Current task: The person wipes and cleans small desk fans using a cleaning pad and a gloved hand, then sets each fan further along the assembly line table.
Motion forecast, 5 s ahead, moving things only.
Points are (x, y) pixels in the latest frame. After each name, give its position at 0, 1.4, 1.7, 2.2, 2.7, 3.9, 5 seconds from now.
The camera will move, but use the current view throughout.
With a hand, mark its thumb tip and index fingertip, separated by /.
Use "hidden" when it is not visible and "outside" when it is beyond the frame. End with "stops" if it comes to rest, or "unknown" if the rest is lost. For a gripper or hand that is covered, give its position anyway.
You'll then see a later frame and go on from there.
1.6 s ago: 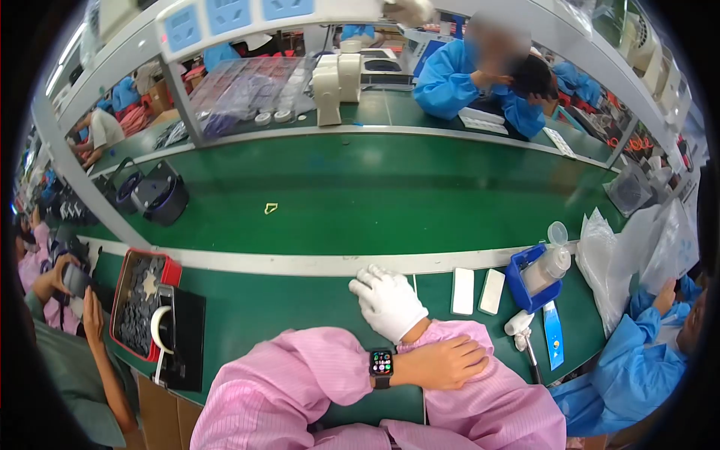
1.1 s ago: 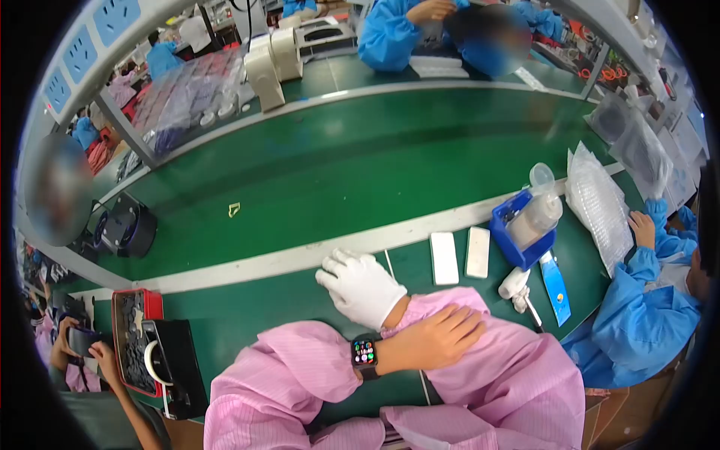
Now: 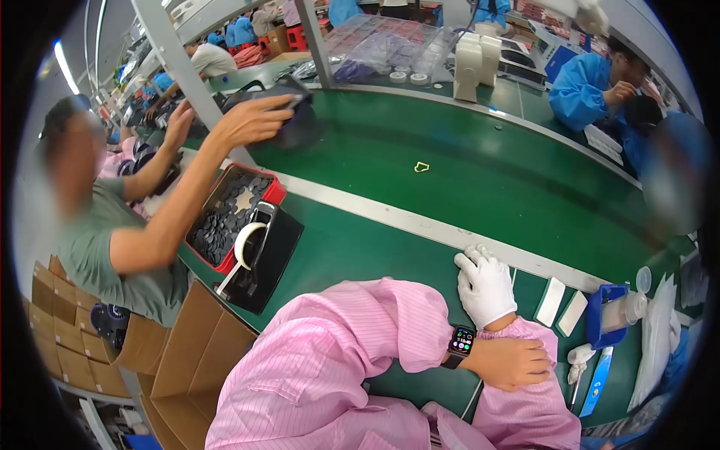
dark grey desk fan with purple rim: hidden hidden (260, 117) (260, 117) (278, 116) (503, 363) (503, 353)
left hand: (516, 389)/(543, 375) (521, 380)/(545, 373) (520, 382)/(544, 376) (521, 278)/(534, 267) (278, 120)/(269, 90) (476, 381)/(428, 282) (455, 383)/(458, 301)
right hand: (465, 271)/(463, 262) (464, 278)/(464, 271) (463, 277)/(459, 264) (464, 273)/(463, 262) (464, 271)/(462, 259) (469, 379)/(484, 346) (570, 333)/(568, 342)

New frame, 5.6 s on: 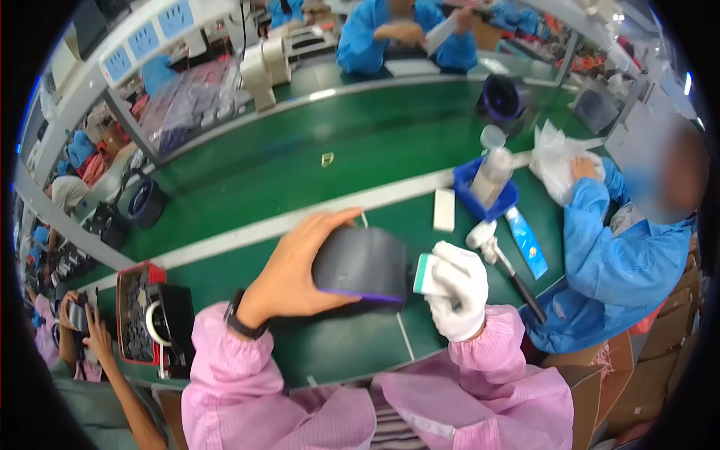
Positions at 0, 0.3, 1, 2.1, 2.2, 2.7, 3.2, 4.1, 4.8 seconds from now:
dark grey desk fan with purple rim: (362, 268) (351, 273) (345, 280) (329, 274) (312, 287) (350, 278) (360, 270) (360, 268) (356, 276)
white and green cleaning pad: (430, 276) (376, 295) (388, 311) (420, 270) (423, 265) (423, 265) (340, 309) (328, 289) (352, 306)
left hand: (353, 293)/(358, 216) (352, 303)/(362, 237) (340, 305)/(359, 236) (305, 235)/(339, 226) (294, 231)/(336, 231) (303, 229)/(337, 233) (335, 251)/(346, 243) (295, 222)/(349, 244) (307, 229)/(345, 251)
right hand: (424, 284)/(430, 262) (381, 316)/(373, 301) (388, 327)/(366, 315) (360, 286)/(363, 246) (300, 292)/(298, 247) (419, 268)/(428, 248) (358, 330)/(343, 312) (355, 321)/(333, 307) (365, 336)/(340, 322)

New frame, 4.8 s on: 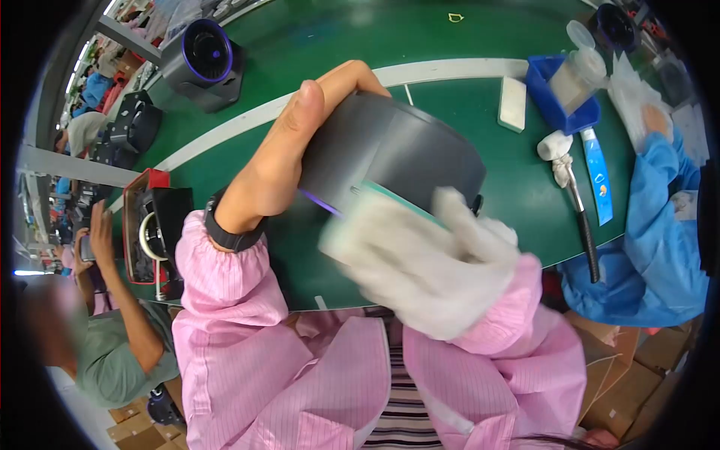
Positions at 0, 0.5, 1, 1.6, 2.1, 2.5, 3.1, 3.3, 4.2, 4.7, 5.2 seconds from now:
dark grey desk fan with purple rim: (391, 157) (378, 156) (330, 181) (365, 219) (290, 211) (291, 233) (293, 266) (288, 262) (358, 205) (350, 199) (396, 193)
white and green cleaning pad: (377, 219) (323, 176) (432, 204) (543, 191) (320, 199) (233, 213) (456, 162) hidden hidden hidden (499, 172)
left hand: (295, 62)/(377, 123) (265, 73)/(370, 128) (261, 70)/(357, 116) (357, 266)/(346, 125) (318, 258)/(347, 144) (303, 259)/(338, 152) (293, 271)/(316, 165) (305, 271)/(310, 163) unknown
right hand: (393, 263)/(357, 240) (377, 243)/(346, 213) (459, 256)/(484, 178) (512, 242)/(537, 122) (339, 257)/(263, 218) (302, 263)/(238, 232) (450, 172)/(440, 130) (364, 211)/(361, 150) (394, 220)/(458, 132) (382, 218)/(437, 141) (396, 219)/(453, 141)

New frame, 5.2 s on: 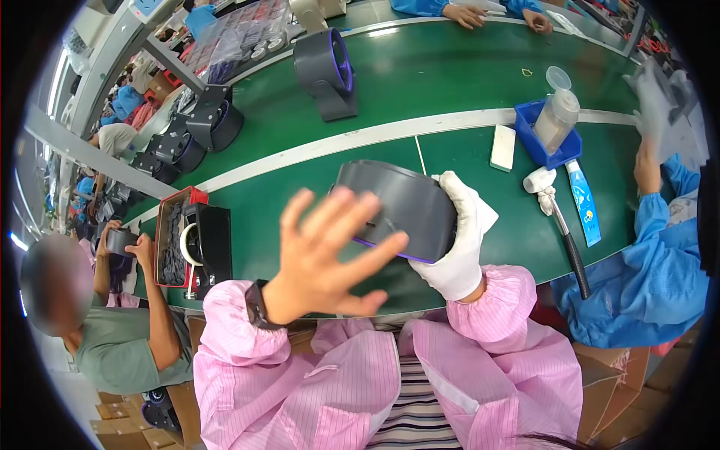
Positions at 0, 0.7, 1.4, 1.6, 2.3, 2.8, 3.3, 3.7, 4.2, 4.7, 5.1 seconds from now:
dark grey desk fan with purple rim: (399, 210) (439, 216) (405, 181) (396, 171) (431, 2) (435, 5) hidden hidden hidden hidden hidden
dark grey desk fan with purple rim: (325, 72) (325, 72) (325, 72) (325, 72) (325, 72) (378, 67) (351, 217) (384, 192) (348, 181) (381, 153) (419, 21)
left hand: (383, 282)/(386, 224) (395, 237)/(326, 129) (381, 221)/(289, 144) (384, 194)/(298, 123) (444, 20)/outside (377, 74)/(307, 18) (318, 222)/(283, 162) (367, 243)/(309, 163) (367, 272)/(288, 168) (324, 133)/(356, 128) (413, 21)/(377, 3)
right hand: (402, 236)/(440, 177) (343, 182)/(356, 158) (371, 187)/(375, 171) (366, 304)/(357, 292) (482, 186)/(487, 165) (478, 179)/(478, 157) (342, 224)/(343, 188) (423, 214)/(435, 189) (359, 194)/(355, 169) (411, 188)/(412, 154) (364, 233)/(351, 210)

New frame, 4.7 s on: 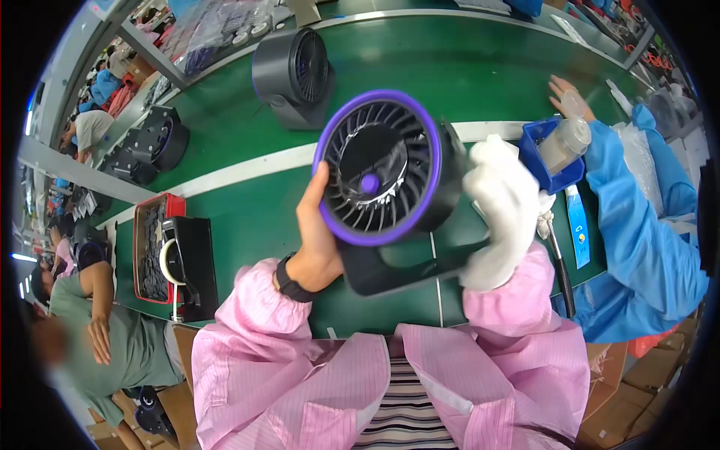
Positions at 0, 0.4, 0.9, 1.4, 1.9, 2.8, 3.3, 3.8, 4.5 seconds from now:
dark grey desk fan with purple rim: (385, 180) (430, 20) (430, 27) (430, 27) (430, 27) hidden hidden hidden hidden
dark grey desk fan with purple rim: (292, 77) (292, 77) (292, 77) (381, 223) (397, 236) (406, 230) (406, 175) (356, 29) (409, 17)
left hand: (321, 157)/(355, 146) (424, 19)/outside (351, 69)/(300, 39) (376, 274)/(287, 179) (384, 265)/(327, 189) (388, 262)/(307, 188) (346, 147)/(392, 145) (344, 26)/(294, 23) (472, 280)/(502, 248)
right hand: (424, 237)/(430, 204) (360, 260)/(347, 236) (368, 250)/(368, 240) (431, 185)/(416, 159) (443, 274)/(455, 259) (500, 263)/(482, 258) (430, 255)/(414, 199) (381, 253)/(372, 238) (346, 227)/(331, 208)

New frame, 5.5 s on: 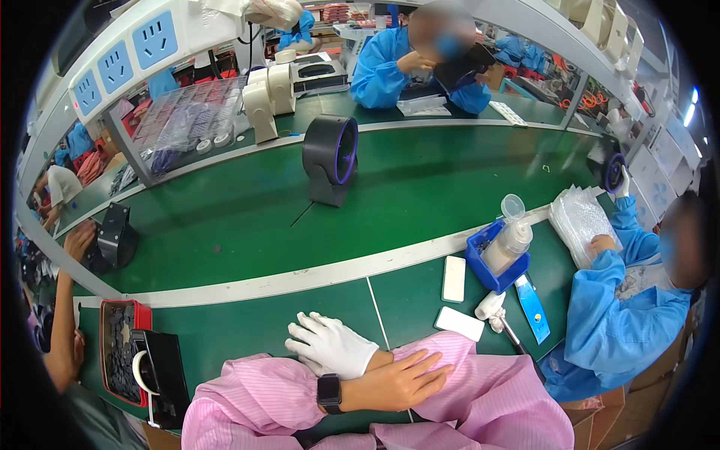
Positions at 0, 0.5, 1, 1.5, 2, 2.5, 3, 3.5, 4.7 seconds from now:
left hand: (424, 390)/(446, 372) (426, 389)/(448, 371) (427, 391)/(447, 373) (423, 393)/(445, 375) (425, 391)/(447, 371) (425, 391)/(431, 379) (436, 394)/(445, 385) outside/(107, 434) (112, 383)/(96, 359)

